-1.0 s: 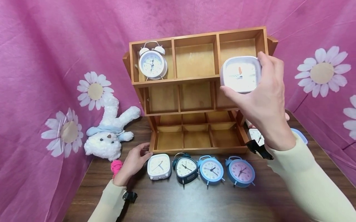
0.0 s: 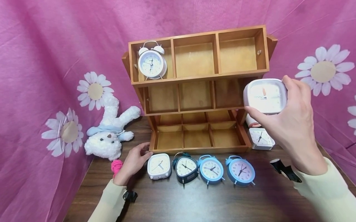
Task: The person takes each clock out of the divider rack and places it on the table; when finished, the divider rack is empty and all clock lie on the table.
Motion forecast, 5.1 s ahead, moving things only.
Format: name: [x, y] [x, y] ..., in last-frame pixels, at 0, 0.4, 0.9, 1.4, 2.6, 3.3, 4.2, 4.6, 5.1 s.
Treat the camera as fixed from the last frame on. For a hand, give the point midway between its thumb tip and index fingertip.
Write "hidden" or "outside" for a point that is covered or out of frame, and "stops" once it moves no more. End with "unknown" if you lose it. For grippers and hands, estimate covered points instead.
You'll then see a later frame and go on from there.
pale lilac rounded-square alarm clock: [265, 96] [275, 108] [283, 130] [280, 151] [269, 163] [269, 164] [261, 163] stops
right hand: [273, 94] [283, 106] [291, 128] [288, 149] [275, 162] [277, 159] [264, 143] [248, 131] [218, 115]

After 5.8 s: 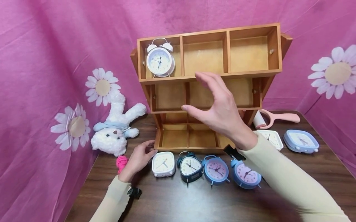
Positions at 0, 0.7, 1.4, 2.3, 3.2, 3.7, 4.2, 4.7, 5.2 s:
white twin-bell alarm clock: [160, 61] [160, 61] [159, 61] [158, 61] [163, 59] [168, 59] [189, 64] [223, 70] [255, 82]
right hand: [193, 90] [168, 62] [162, 58] [162, 59] [165, 57] [170, 57] [191, 63] [226, 68] [260, 81]

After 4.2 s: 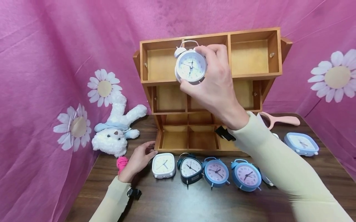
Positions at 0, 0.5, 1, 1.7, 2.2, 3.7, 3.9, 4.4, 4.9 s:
white twin-bell alarm clock: [191, 67] [224, 72] [255, 84] [299, 113] [322, 138] [313, 174] stops
right hand: [193, 66] [227, 70] [260, 83] [306, 113] [330, 135] [320, 171] [321, 171] [323, 169] [328, 167]

